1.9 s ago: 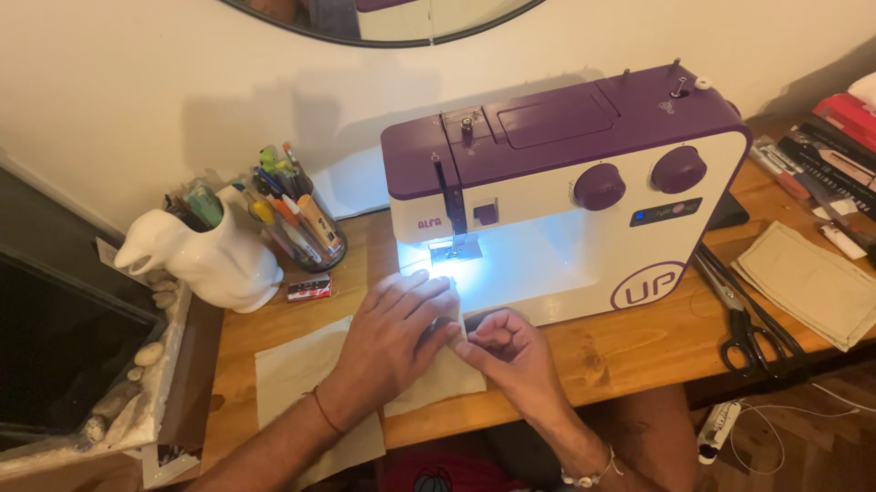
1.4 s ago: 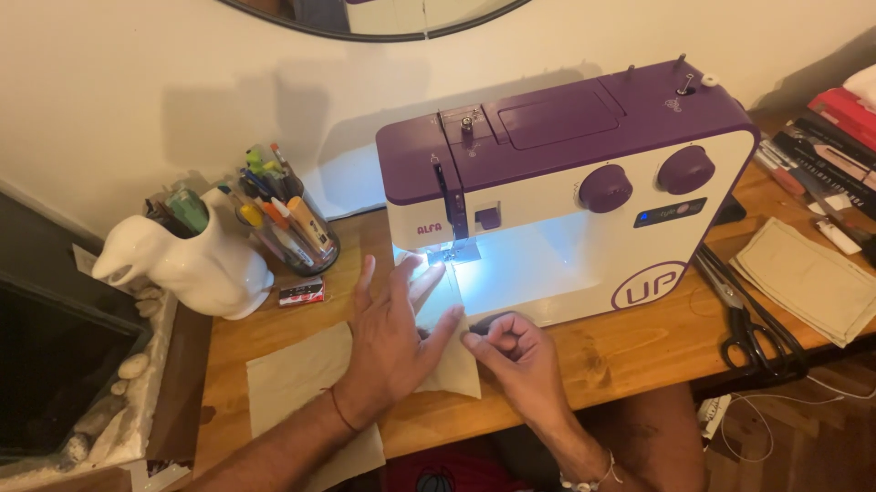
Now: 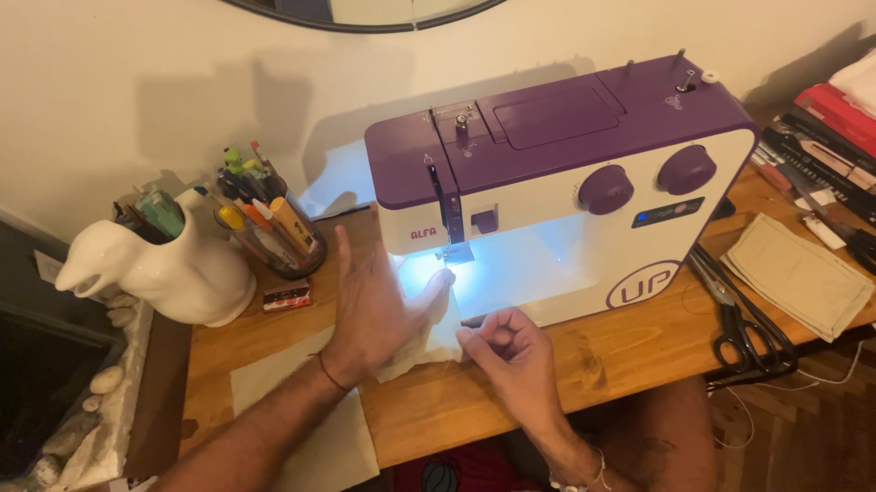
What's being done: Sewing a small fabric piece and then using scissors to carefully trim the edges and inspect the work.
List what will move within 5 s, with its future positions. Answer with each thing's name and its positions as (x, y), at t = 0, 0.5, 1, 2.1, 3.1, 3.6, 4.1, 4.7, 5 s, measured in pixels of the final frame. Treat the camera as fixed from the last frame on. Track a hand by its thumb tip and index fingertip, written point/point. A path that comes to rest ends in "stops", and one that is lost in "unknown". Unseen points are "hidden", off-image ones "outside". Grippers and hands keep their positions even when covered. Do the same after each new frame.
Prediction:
left hand: (454, 274)/(410, 218) (454, 268)/(432, 229) (460, 275)/(426, 215) (458, 272)/(420, 211) (453, 271)/(413, 203) (450, 269)/(419, 211) (450, 269)/(414, 205) (457, 272)/(427, 211) (465, 277)/(426, 207)
right hand: (463, 332)/(480, 340) (462, 328)/(479, 337) (499, 297)/(507, 294) (507, 247)/(509, 260) (490, 266)/(492, 273) (487, 267)/(489, 272) (488, 268)/(489, 270) (483, 241)/(485, 241) (485, 242)/(488, 241)

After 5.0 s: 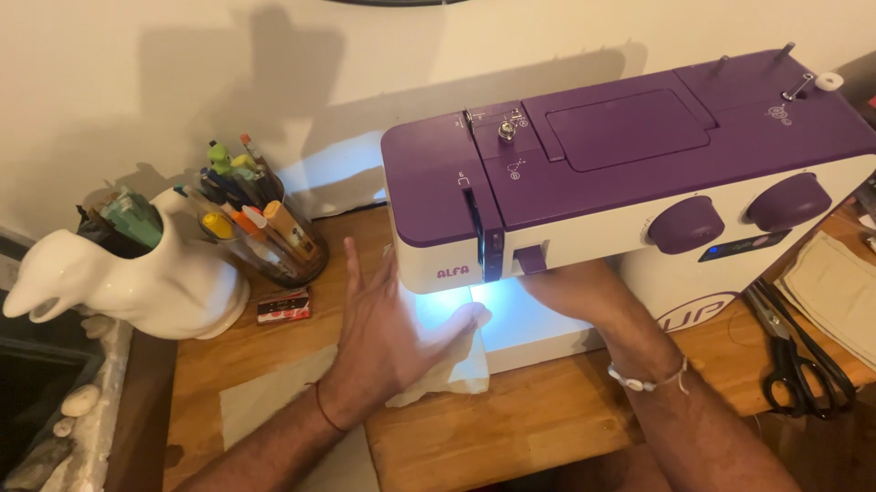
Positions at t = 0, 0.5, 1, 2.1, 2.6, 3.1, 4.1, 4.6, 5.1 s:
small beige fabric piece: (456, 355) (448, 363) (441, 363) (430, 334) (434, 324) (436, 327) (441, 326) (443, 323) (446, 332)
left hand: (487, 315)/(445, 228) (486, 319)/(441, 236) (478, 315)/(443, 240) (458, 409)/(445, 380) (467, 397)/(468, 382) (471, 389)/(470, 381) (485, 409)/(474, 374) (495, 389)/(486, 376) (489, 400)/(483, 391)
right hand: (509, 269)/(511, 263) (499, 377)/(479, 354) (487, 374)/(476, 366) (488, 392)/(479, 384) (489, 392)/(479, 380) (482, 385)/(478, 374) (488, 380)/(486, 376) (497, 386)/(490, 381) (509, 377)/(506, 377)

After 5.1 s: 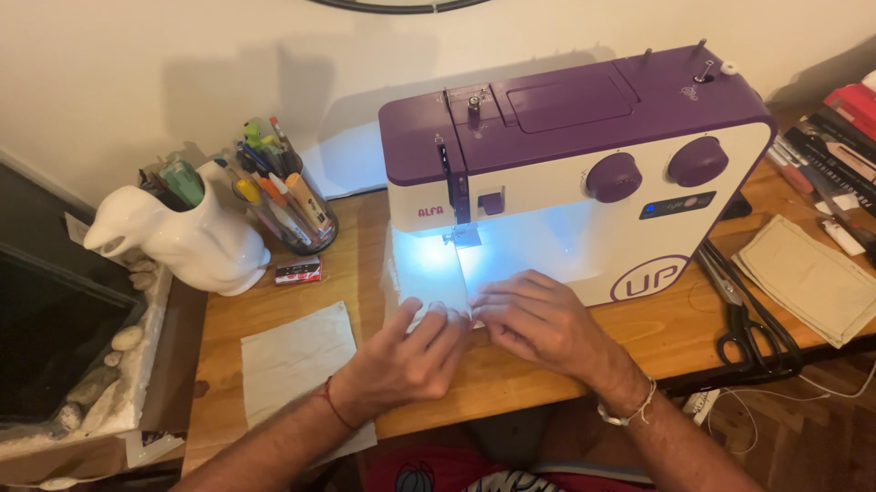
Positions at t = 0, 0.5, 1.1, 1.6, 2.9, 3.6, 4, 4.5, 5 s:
small beige fabric piece: (428, 273) (422, 269) (421, 273) (421, 274) (421, 267) (420, 267) (417, 260) (419, 251) (423, 247)
left hand: (461, 324)/(457, 322) (469, 324)/(462, 315) (462, 325)/(462, 318) (458, 332)/(463, 317) (462, 332)/(466, 314) (463, 328)/(464, 309) (460, 316)/(461, 302) (456, 300)/(459, 285) (455, 296)/(462, 280)
right hand: (482, 316)/(478, 313) (481, 301)/(453, 274) (488, 318)/(455, 290) (603, 350)/(584, 339) (659, 376)/(606, 345) (654, 373)/(599, 347) (649, 372)/(599, 349) (635, 364)/(599, 349) (481, 289)/(463, 281)

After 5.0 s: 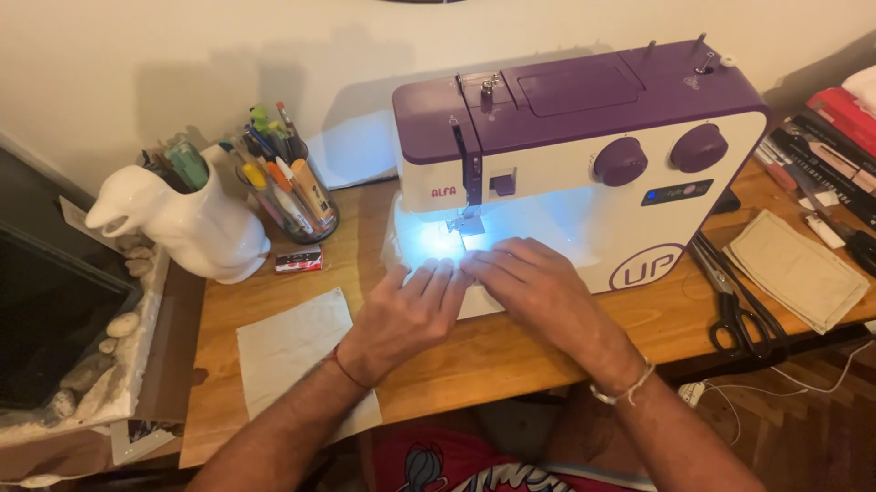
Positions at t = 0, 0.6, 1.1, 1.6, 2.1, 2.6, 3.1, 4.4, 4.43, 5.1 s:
small beige fabric piece: (427, 235) (420, 241) (418, 242) (419, 239) (421, 241) (424, 245) stops
left hand: (458, 285)/(464, 268) (434, 286)/(428, 273) (421, 295)/(420, 289) (419, 290)/(418, 287) (417, 287)/(410, 289) (418, 295)/(406, 291) (424, 187)/(426, 179) (406, 135)/(403, 159) (406, 132)/(406, 158) (411, 171)/(411, 178)
right hand: (484, 276)/(467, 268) (457, 278)/(451, 275) (465, 279)/(460, 276) (463, 288)/(457, 280) (471, 282)/(462, 274) (469, 286)/(464, 282) (479, 299)/(464, 282) (492, 304)/(467, 279) (492, 304)/(467, 279) (486, 292)/(478, 265)

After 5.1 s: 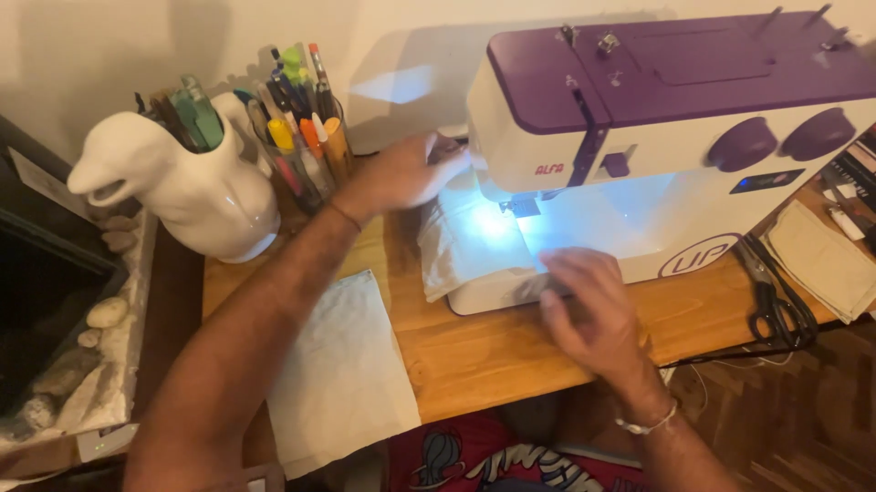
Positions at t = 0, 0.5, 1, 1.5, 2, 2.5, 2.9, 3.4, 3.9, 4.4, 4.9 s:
small beige fabric piece: (474, 235) (485, 232) (459, 202) (465, 204) (466, 207) (467, 206) (466, 207) (476, 200) (461, 201) (369, 228) (289, 284)
left hand: (473, 144)/(455, 151) (512, 257)/(476, 197) (457, 218)/(452, 209) (461, 204)/(458, 200) (489, 213)/(470, 207) (480, 200)/(467, 203) (485, 212)/(474, 209) (486, 207)/(493, 210) (467, 202)/(466, 205) (368, 199)/(367, 216) (276, 256)/(271, 234)
right hand: (549, 284)/(542, 255) (542, 188)/(534, 155) (535, 197)/(525, 165) (535, 201)/(524, 171) (555, 214)/(547, 196) (533, 224)/(527, 208) (551, 237)/(538, 216) outside/(849, 81) (859, 53)/(831, 90) outside/(847, 134) (773, 301)/(780, 290)

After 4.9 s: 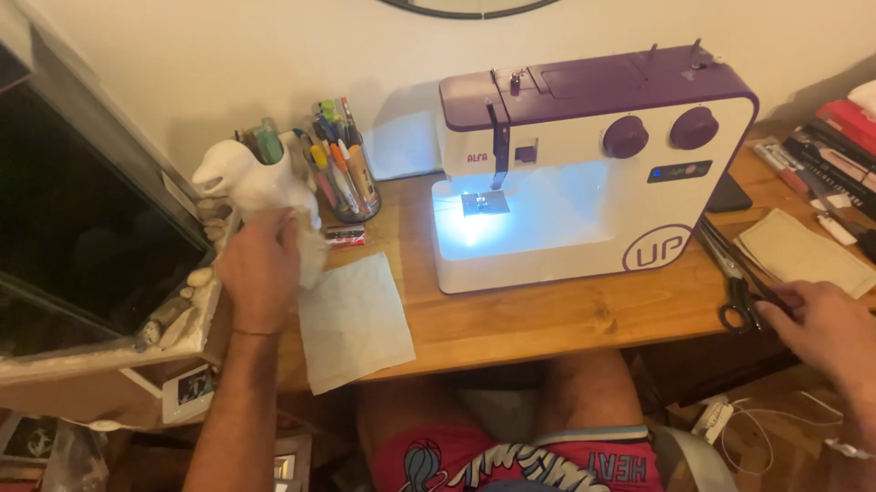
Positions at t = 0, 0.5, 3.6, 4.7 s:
small beige fabric piece: (307, 251) (430, 341) (553, 437) outside
black-handled scissors with red accent: hidden hidden (697, 383) outside
left hand: (298, 228)/(298, 215) (379, 301)/(412, 305) (527, 428)/(515, 407) outside
right hand: (761, 299)/(773, 291) (648, 315)/(650, 288) (710, 425)/(703, 395) outside

